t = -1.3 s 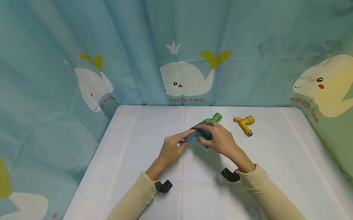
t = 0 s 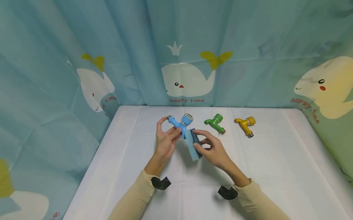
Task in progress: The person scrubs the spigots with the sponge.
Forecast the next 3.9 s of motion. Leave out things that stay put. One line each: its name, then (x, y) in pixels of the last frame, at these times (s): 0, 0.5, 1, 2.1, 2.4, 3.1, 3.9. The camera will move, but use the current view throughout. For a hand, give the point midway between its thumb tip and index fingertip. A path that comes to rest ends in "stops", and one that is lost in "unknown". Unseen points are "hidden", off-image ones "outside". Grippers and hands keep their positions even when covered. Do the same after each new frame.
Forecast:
light blue spigot: (181, 126) (182, 132) (189, 143) (186, 157) (180, 132) (183, 126) (183, 125)
blue two-layer sponge: (194, 145) (209, 140) (202, 130) (208, 139) (227, 135) (252, 139) (266, 133)
left hand: (174, 123) (176, 127) (186, 135) (184, 148) (178, 126) (181, 119) (176, 121)
right hand: (194, 137) (207, 136) (200, 135) (206, 136) (226, 130) (251, 134) (266, 128)

